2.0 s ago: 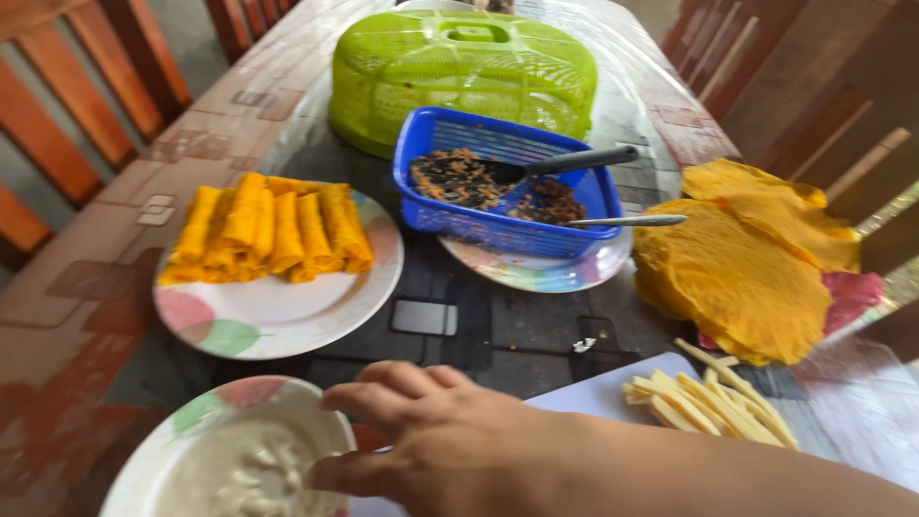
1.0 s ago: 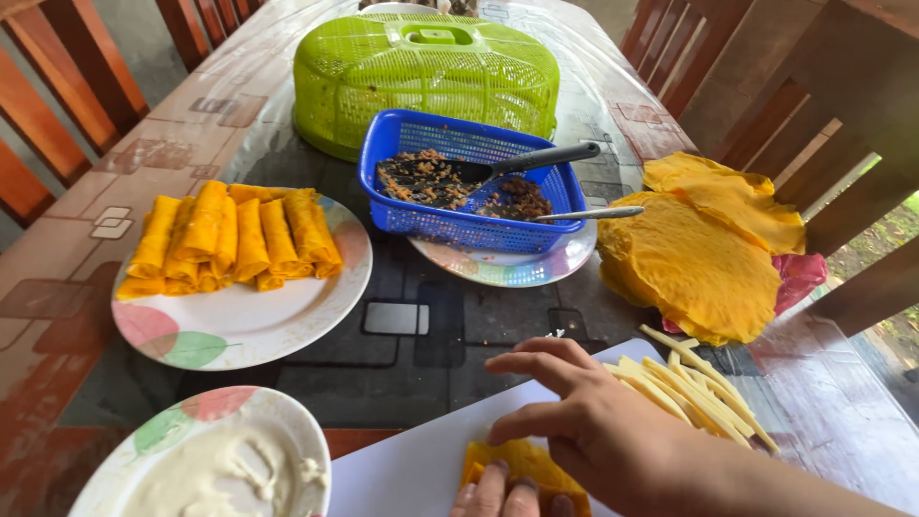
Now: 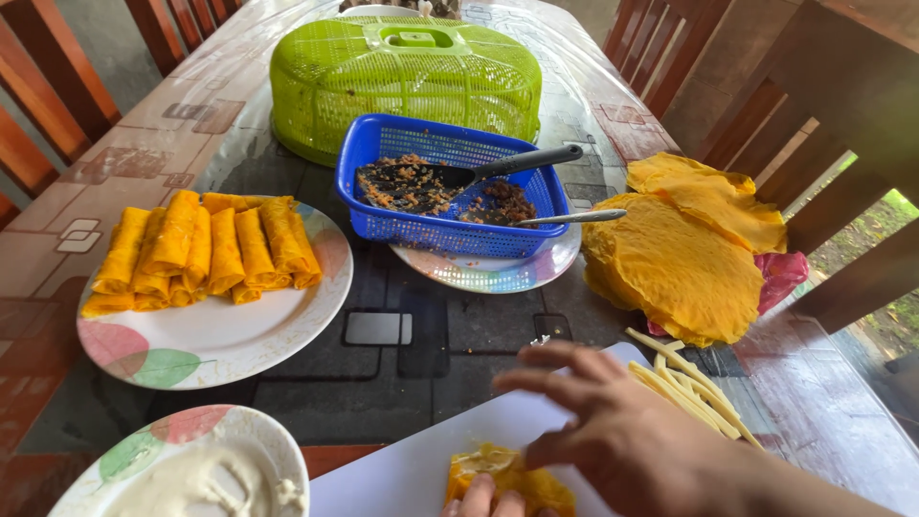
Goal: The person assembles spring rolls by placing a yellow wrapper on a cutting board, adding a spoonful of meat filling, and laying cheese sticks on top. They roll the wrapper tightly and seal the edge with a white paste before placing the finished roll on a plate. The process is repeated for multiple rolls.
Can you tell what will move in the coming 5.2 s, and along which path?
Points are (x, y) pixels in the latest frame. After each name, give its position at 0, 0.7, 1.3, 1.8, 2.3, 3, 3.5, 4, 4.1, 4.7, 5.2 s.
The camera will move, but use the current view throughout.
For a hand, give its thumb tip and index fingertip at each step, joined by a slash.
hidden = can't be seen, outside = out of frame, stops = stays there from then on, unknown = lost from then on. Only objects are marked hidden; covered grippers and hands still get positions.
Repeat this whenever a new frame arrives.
yellow spring roll: (508, 481) (517, 488) (522, 493) (514, 491) (515, 488) (512, 483) (513, 482) (513, 480) (513, 480) (510, 484) (535, 488)
right hand: (550, 475)/(508, 458) outside (463, 506)/(386, 508) (586, 484)/(529, 484) (607, 488)/(555, 491) outside/(579, 495) outside/(577, 478) outside/(544, 472) outside/(534, 468) outside/(546, 464) outside/(570, 502)

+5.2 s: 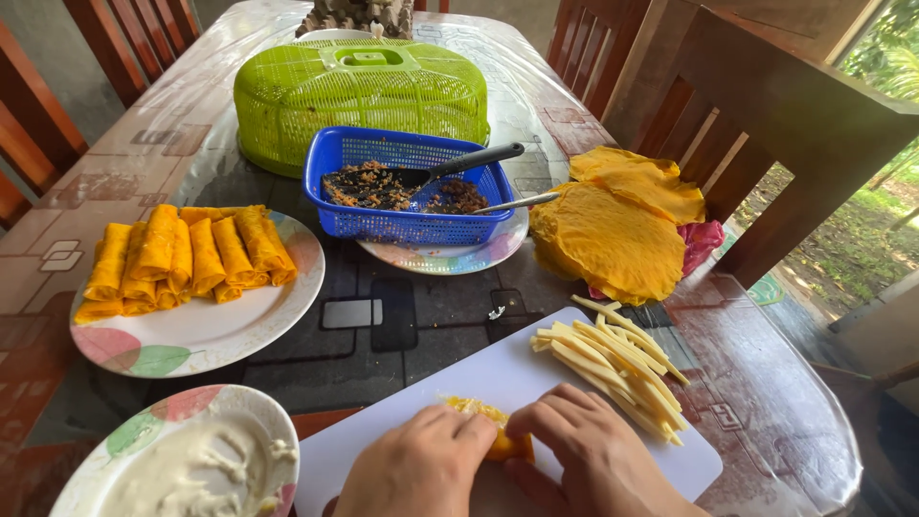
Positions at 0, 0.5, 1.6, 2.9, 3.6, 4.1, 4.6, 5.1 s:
yellow spring roll: (488, 429) (496, 438) (496, 431) (525, 425) (509, 424) (507, 416) (495, 431) (502, 434)
left hand: (473, 459)/(478, 436) (456, 428)/(482, 418) (447, 440)/(460, 417) (514, 448)/(515, 407) (508, 445)/(512, 418) (497, 423)/(498, 404) (509, 445)/(502, 412) (512, 450)/(508, 427)
right hand: (518, 469)/(517, 436) (521, 432)/(512, 416) (514, 454)/(508, 415) (546, 457)/(534, 404) (533, 455)/(526, 410) (527, 458)/(535, 393) (506, 464)/(506, 402) (514, 463)/(493, 409)

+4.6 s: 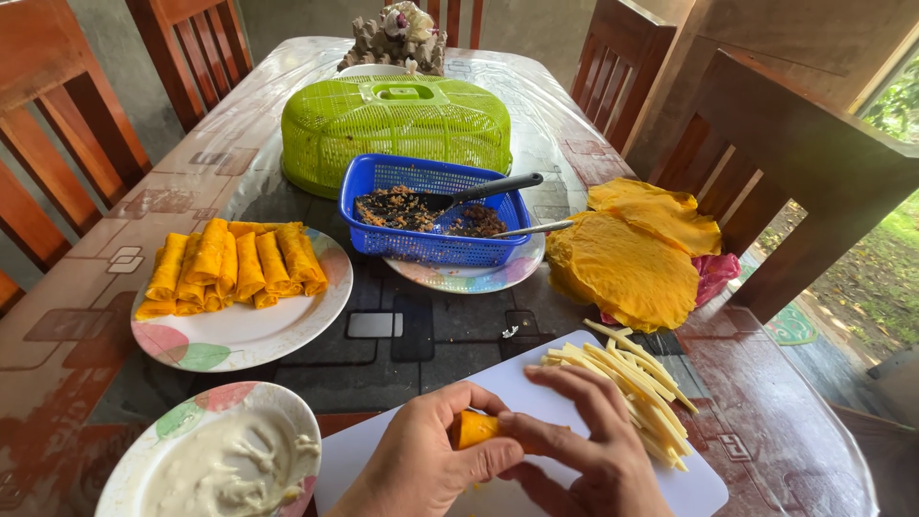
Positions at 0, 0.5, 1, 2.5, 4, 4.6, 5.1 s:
yellow spring roll: (503, 432) (509, 433) (515, 421) (255, 239) (243, 249) stops
left hand: (517, 449)/(512, 420) (519, 453)/(516, 434) (487, 406)/(502, 426) (137, 162)/(172, 178) (532, 225)/(522, 217) (594, 276)/(591, 278) (600, 266)/(600, 266)
right hand: (514, 469)/(515, 407) (522, 469)/(503, 414) (526, 453)/(528, 385) (248, 242)/(266, 247) (574, 230)/(573, 210) (618, 304)/(623, 291) (619, 296)/(621, 288)

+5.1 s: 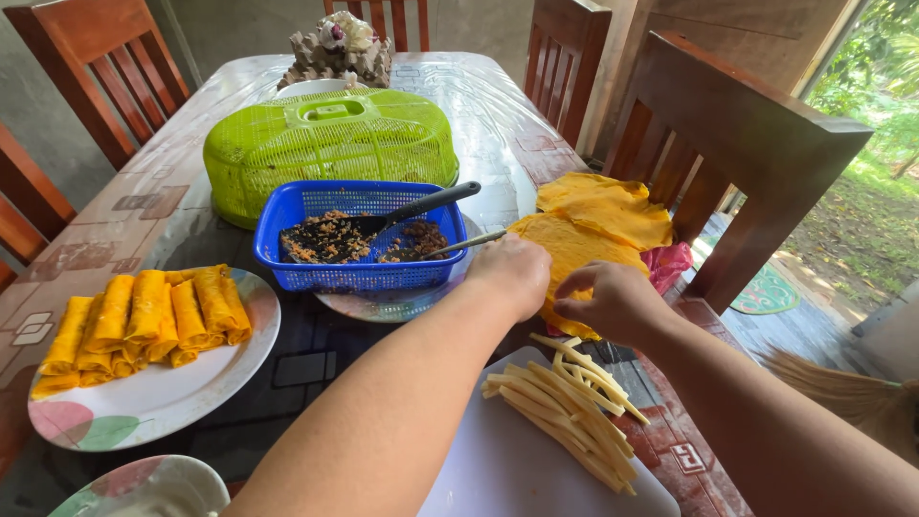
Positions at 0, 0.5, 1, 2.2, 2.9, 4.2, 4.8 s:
round yellow wrapper: (577, 261) (596, 250) (597, 265) (408, 516) (336, 473) stops
blue plastic strainer basket: (362, 237) (362, 237) (362, 237) (362, 237) (362, 237) (374, 228) (374, 222)
black slotted spatula: (388, 220) (388, 220) (388, 220) (388, 220) (388, 220) (381, 216) (373, 173)
left hand: (535, 277)/(538, 275) (542, 225)/(550, 195) (535, 270)/(516, 204) outside outside (266, 216)/(253, 226) (272, 215)/(266, 235)
right hand: (557, 306)/(561, 296) (615, 207)/(610, 211) (641, 182)/(616, 181) outside (548, 505)/(521, 439) (409, 218)/(403, 199) (406, 177)/(419, 162)

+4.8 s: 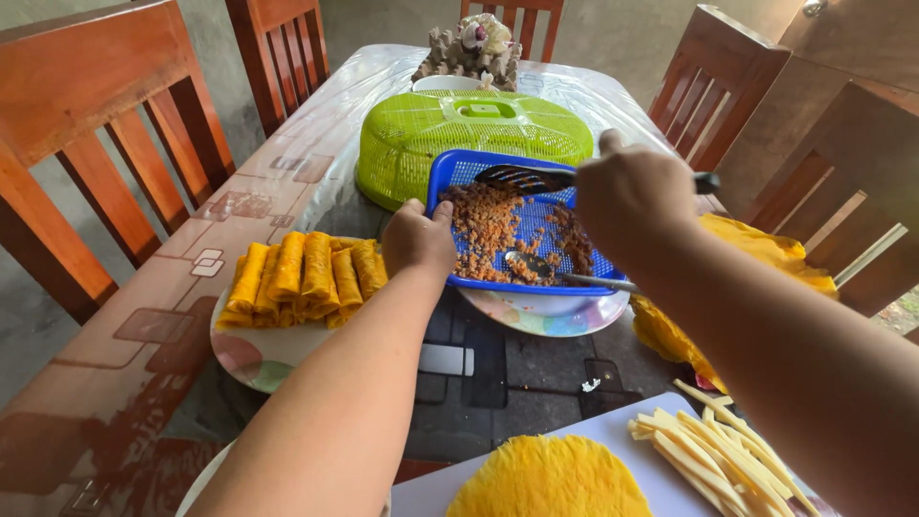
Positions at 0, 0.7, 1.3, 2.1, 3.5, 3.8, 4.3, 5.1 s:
black slotted spatula: (572, 180) (597, 193) (624, 212) (653, 201) (553, 236) stops
metal spoon: (567, 276) (567, 276) (567, 276) (567, 276) (567, 276) (567, 276) (586, 242) (572, 254)
right hand: (604, 190)/(616, 177) (635, 212)/(617, 195) (655, 240)/(639, 220) (698, 213)/(678, 205) (606, 279)/(606, 279) (626, 252)/(626, 252) (617, 243)/(606, 242) (603, 254)/(592, 253)

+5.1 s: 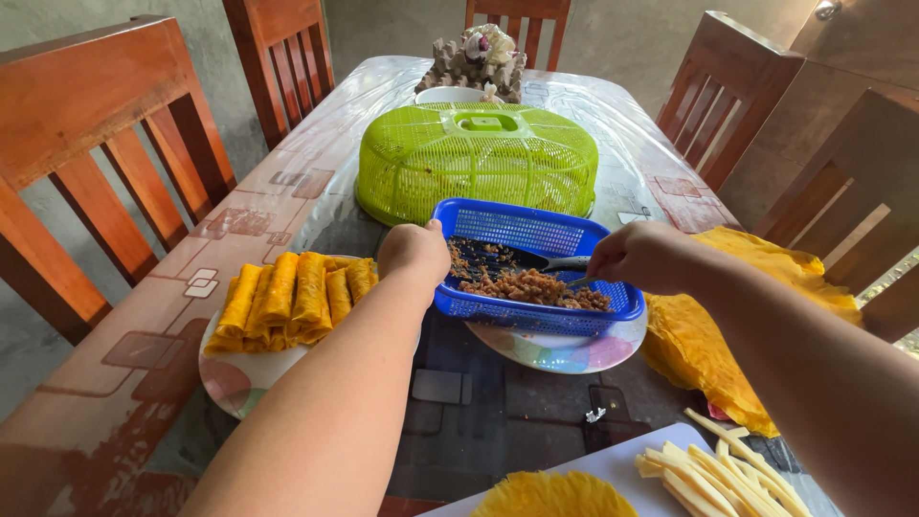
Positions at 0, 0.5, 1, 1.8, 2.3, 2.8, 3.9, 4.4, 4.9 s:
metal spoon: (573, 283) (573, 288) (571, 291) (606, 292) outside outside outside outside outside
spoonful of meat filling: hidden (541, 291) (536, 294) (560, 279) (570, 499) outside outside stops
left hand: (432, 220)/(423, 249) (431, 220)/(424, 247) (431, 221)/(422, 250) (480, 232)/(447, 212) (531, 490)/(512, 432) outside outside outside outside
right hand: (605, 279)/(594, 278) (606, 281)/(594, 279) (598, 288)/(585, 283) (634, 284)/(620, 281) (675, 473)/(662, 470) outside outside outside outside

